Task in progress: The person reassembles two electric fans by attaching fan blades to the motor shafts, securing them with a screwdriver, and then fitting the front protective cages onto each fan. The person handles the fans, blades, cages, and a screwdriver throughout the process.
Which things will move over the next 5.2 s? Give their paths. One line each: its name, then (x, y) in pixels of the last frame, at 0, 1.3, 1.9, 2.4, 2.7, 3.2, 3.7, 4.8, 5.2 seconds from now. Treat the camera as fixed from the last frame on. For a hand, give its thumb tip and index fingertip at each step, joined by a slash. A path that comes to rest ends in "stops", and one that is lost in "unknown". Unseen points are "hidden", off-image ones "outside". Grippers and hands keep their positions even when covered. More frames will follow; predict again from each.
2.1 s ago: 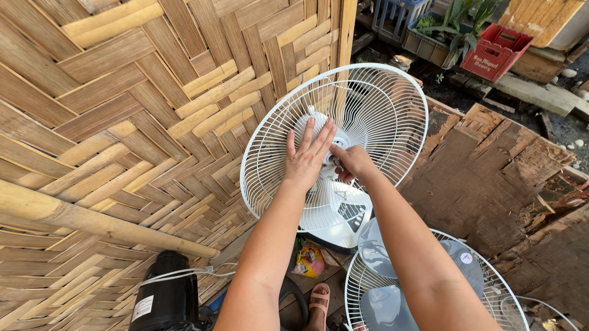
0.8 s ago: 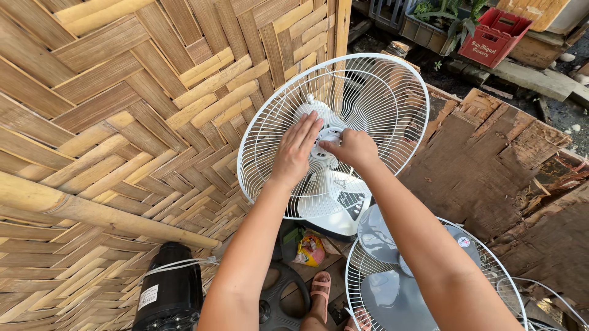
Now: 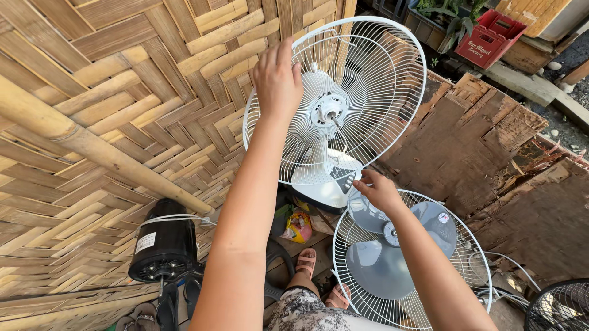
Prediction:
left hand: (299, 67)/(288, 36) (321, 134)/(328, 94) (314, 122)/(330, 92) (338, 132)/(339, 117) (337, 130)/(340, 117) (322, 118)/(322, 117) (340, 103)/(333, 120) (312, 117)/(315, 108) (316, 117)/(331, 88)
right hand: (354, 182)/(364, 172) (325, 116)/(347, 121) (337, 117)/(357, 119) (400, 231)/(401, 230) (394, 281)/(409, 271) (393, 308)/(404, 297) (394, 307)/(401, 296) (330, 111)/(351, 108) (331, 109)/(343, 109)

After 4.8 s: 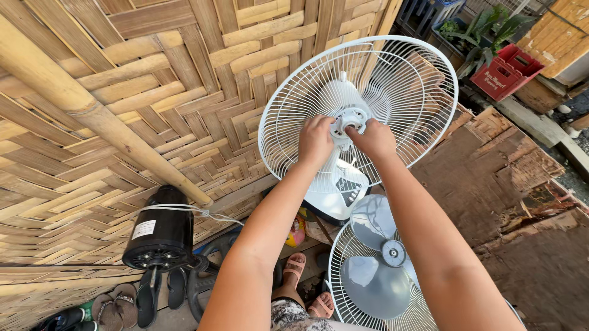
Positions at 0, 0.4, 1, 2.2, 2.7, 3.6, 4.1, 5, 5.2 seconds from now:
grey three-blade fan propeller: (394, 253) (394, 253) (394, 253) (392, 253) (407, 253) (355, 218) (363, 214) (361, 210) (359, 206)
left hand: (329, 132)/(333, 123) (332, 133)/(354, 108) (329, 133)/(356, 111) (370, 267)/(365, 251) (390, 238)/(388, 227) (346, 222)/(335, 213) (359, 231)/(353, 229) (357, 144)/(354, 147) (354, 142)/(355, 148)
right hand: (347, 130)/(368, 131) (348, 127)/(359, 129) (342, 129)/(358, 136) (396, 307)/(410, 308) (435, 308)/(435, 296) (373, 240)/(379, 225) (380, 231)/(383, 225) (378, 226)/(380, 220) (377, 223)/(379, 218)

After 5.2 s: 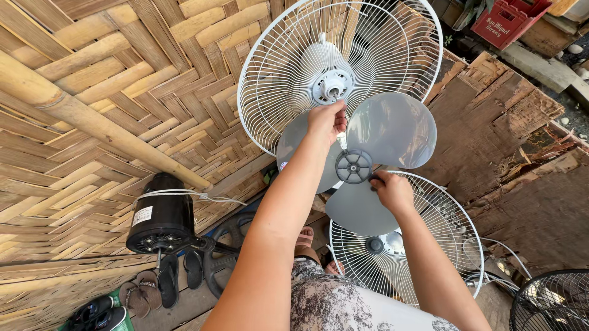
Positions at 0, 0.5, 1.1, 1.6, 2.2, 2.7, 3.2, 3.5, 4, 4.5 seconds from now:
grey three-blade fan propeller: (353, 166) (355, 165) (357, 167) (355, 156) (346, 144) (343, 104) stops
left hand: (341, 102)/(343, 108) (339, 99)/(339, 106) (334, 102)/(338, 105) (340, 188)/(333, 192) (336, 165)/(326, 157) (329, 118)/(326, 117) (328, 119)/(324, 118) (328, 119)/(323, 118) (327, 118)/(322, 117) (326, 119)/(316, 115)
right hand: (372, 180)/(374, 175) (374, 179)/(376, 173) (376, 180)/(379, 174) (376, 171)/(378, 164) (364, 160)/(365, 154) (353, 122)/(361, 118) (353, 124)/(358, 122) (350, 125)/(357, 122) (347, 122)/(354, 121) (346, 120)/(350, 117)

